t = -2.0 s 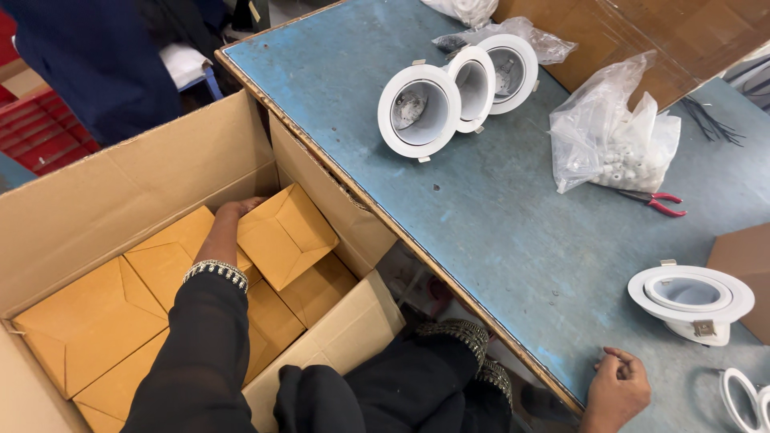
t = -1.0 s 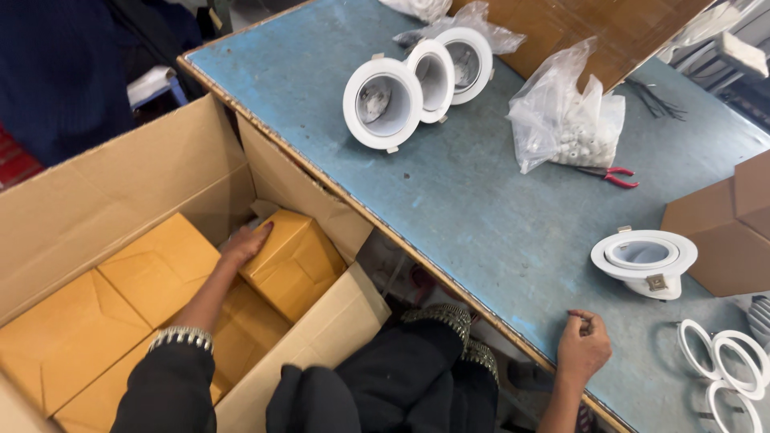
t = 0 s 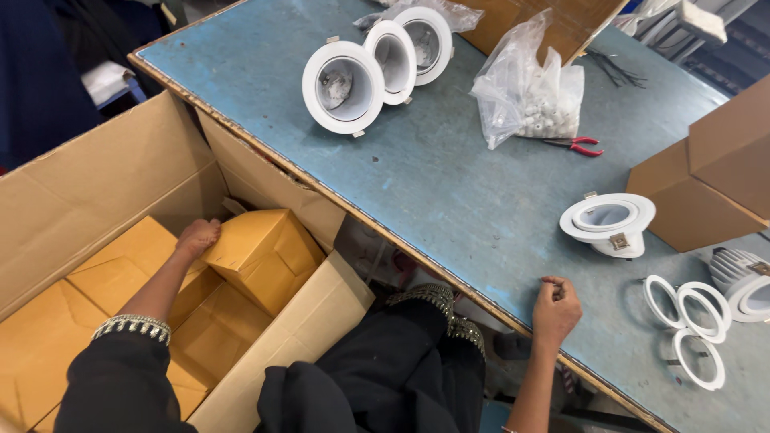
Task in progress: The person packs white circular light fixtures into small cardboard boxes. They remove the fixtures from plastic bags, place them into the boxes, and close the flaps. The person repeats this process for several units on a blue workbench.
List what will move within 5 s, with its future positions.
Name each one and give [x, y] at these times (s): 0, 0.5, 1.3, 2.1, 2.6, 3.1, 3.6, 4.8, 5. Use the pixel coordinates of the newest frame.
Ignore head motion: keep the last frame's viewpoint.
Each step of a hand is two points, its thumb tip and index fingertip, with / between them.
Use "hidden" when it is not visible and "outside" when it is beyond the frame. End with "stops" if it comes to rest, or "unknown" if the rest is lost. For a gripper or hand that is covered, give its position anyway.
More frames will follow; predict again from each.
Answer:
small yellow-brown cardboard box: [265, 257] [212, 203] [500, 162] [559, 211] stops
white round light fixture: hidden hidden [214, 241] [214, 241] [220, 216] [227, 216] [286, 274] [390, 323] [378, 334]
clear plastic bag: hidden hidden [214, 241] [214, 241] [220, 216] [227, 216] [288, 271] [396, 320] [381, 328]
left hand: [224, 214]/[219, 232] [163, 150]/[188, 171] [486, 163]/[477, 155] [249, 253]/[229, 238] [243, 230]/[207, 208] [246, 223]/[237, 218] [291, 281]/[287, 269] [349, 289]/[384, 280] [347, 290]/[379, 283]
right hand: [549, 283]/[546, 279] [550, 283]/[545, 279] [542, 289]/[536, 283] [530, 304]/[529, 296] [525, 295]/[526, 290] [529, 297]/[529, 293] [516, 298]/[519, 289] [403, 354]/[411, 318] [372, 354]/[381, 342]

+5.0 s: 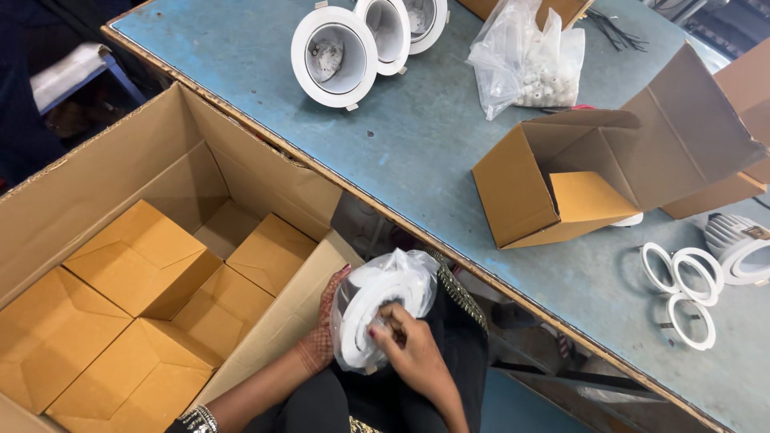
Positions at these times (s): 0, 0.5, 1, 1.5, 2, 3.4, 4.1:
white round light fixture: [383, 313] [348, 264] [378, 289] [381, 296] [380, 297] [436, 145] [463, 165]
clear plastic bag: [385, 307] [380, 275] [401, 287] [391, 299] [380, 318] [246, 281] [428, 279]
white plastic ring: hidden hidden hidden hidden hidden [436, 145] [463, 166]
left hand: [348, 270]/[380, 261] [344, 228]/[375, 223] [370, 245]/[395, 245] [374, 249]/[396, 254] [373, 253]/[394, 262] [146, 187]/[176, 192] [396, 154]/[402, 152]
right hand: [376, 332]/[384, 319] [463, 324]/[468, 327] [428, 311]/[434, 284] [426, 315]/[435, 302] [407, 353]/[400, 335] [451, 156]/[466, 153] [421, 253]/[439, 196]

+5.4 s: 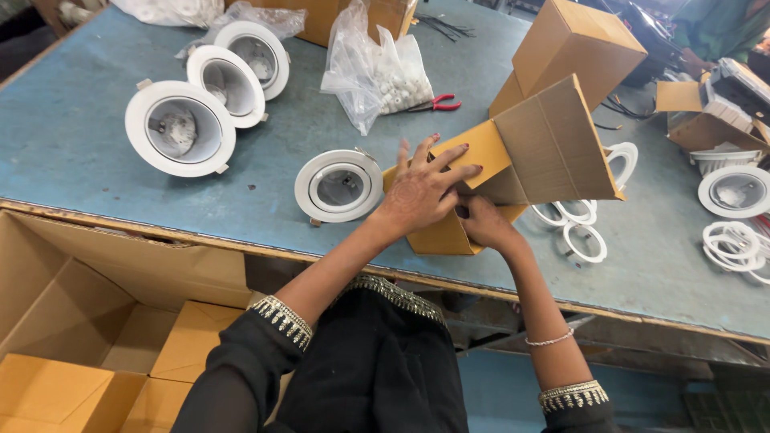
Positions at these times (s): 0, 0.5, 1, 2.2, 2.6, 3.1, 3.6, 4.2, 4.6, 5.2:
small yellow-brown cardboard box: [463, 198] [459, 195] [477, 226] [469, 229] [464, 225] [465, 225] [461, 227] [472, 250] [436, 79] [471, 77]
clear plastic bag: hidden [464, 195] [473, 227] hidden hidden hidden hidden hidden hidden hidden
left hand: [456, 193]/[476, 166] [434, 161]/[452, 142] [463, 239]/[471, 214] [441, 219]/[446, 194] [431, 227]/[438, 211] [431, 233]/[432, 218] [414, 238]/[402, 206] [425, 262]/[403, 223] [400, 104]/[393, 108] [496, 71]/[460, 63]
right hand: [449, 216]/[450, 202] [488, 188]/[487, 179] [524, 189]/[571, 169] [490, 250]/[506, 217] [499, 250]/[496, 224] [511, 199]/[518, 185] [485, 211]/[495, 185] [540, 236]/[533, 220] [501, 257]/[505, 252] [510, 256]/[513, 253]

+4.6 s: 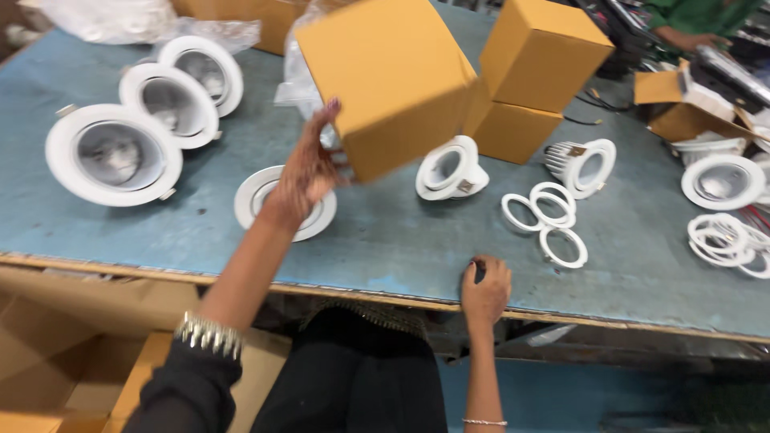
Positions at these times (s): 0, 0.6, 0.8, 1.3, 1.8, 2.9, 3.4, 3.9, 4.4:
small yellow-brown cardboard box: [385, 82] [433, 78] [426, 91] stops
white round light fixture: [284, 203] [284, 203] [284, 203] [284, 203] [342, 190] stops
white round light fixture: [450, 170] [450, 170] [450, 170] [450, 170] [450, 170] [450, 170] [450, 170] [450, 170] [439, 191]
white plastic ring: [275, 207] [275, 207] [275, 207] [275, 207] [340, 200] [432, 234] [555, 224] [548, 215] [548, 215]
white plastic ring: [444, 167] [444, 167] [444, 167] [444, 167] [444, 167] [444, 167] [444, 167] [444, 167] [439, 193]
left hand: [335, 112]/[338, 116] [452, 70]/[418, 63] [473, 94]/[461, 83] outside [371, 195]/[368, 158] [359, 156]/[362, 156] [360, 155]/[361, 155] [359, 157]/[361, 156] [369, 157]/[375, 150]
right hand: [473, 267]/[476, 261] [482, 265]/[484, 262] [480, 268]/[482, 265] [408, 241]/[414, 228] [311, 232]/[330, 208] [454, 219]/[452, 223] [573, 197]/[575, 205] [474, 148]/[485, 146] [468, 188]/[470, 173]

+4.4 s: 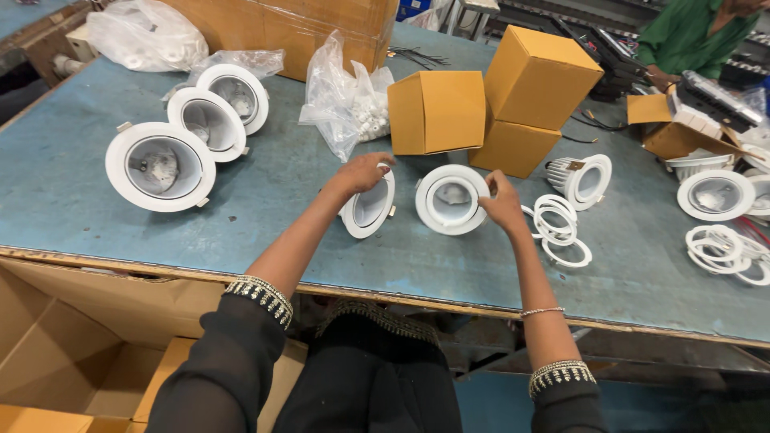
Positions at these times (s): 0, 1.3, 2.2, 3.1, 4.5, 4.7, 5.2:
white round light fixture: [366, 201] [354, 192] [354, 192] [343, 193] [223, 157] stops
white round light fixture: [452, 200] [430, 219] [424, 222] [422, 217] [286, 146] stops
white plastic ring: [452, 201] [427, 222] [562, 232] [561, 224] hidden hidden hidden
left hand: [389, 168]/[394, 162] [442, 184]/[429, 191] [435, 183]/[418, 189] [405, 218]/[377, 187] [110, 432]/[84, 431] outside outside
right hand: [479, 196]/[481, 182] [397, 234]/[410, 227] [535, 224]/[538, 235] [422, 251]/[447, 222] [334, 237]/[332, 236] stops

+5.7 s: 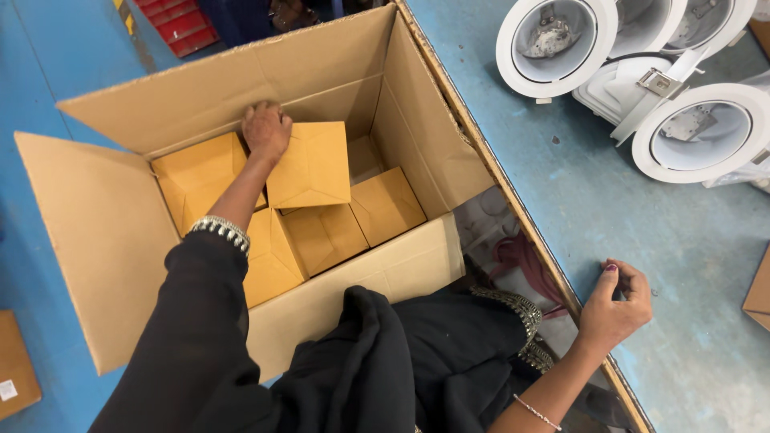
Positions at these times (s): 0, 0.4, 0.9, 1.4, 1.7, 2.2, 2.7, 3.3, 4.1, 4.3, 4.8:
small yellow-brown cardboard box: [307, 165] [335, 184] [340, 193] [338, 200] [340, 200] [355, 214] [361, 216] [352, 194] outside outside outside
left hand: [290, 113]/[284, 111] [360, 180]/[355, 172] [358, 173]/[345, 125] [312, 211]/[339, 142] [310, 216]/[336, 142] [327, 223]/[311, 195] [334, 207]/[325, 198] [339, 180]/[324, 166] outside outside outside
right hand: [613, 272]/[608, 265] [613, 271]/[609, 264] [614, 272]/[611, 265] [614, 272]/[612, 267] [613, 275]/[613, 269] [614, 280]/[614, 276] [614, 283]/[613, 280] [626, 292]/[622, 286] outside outside outside

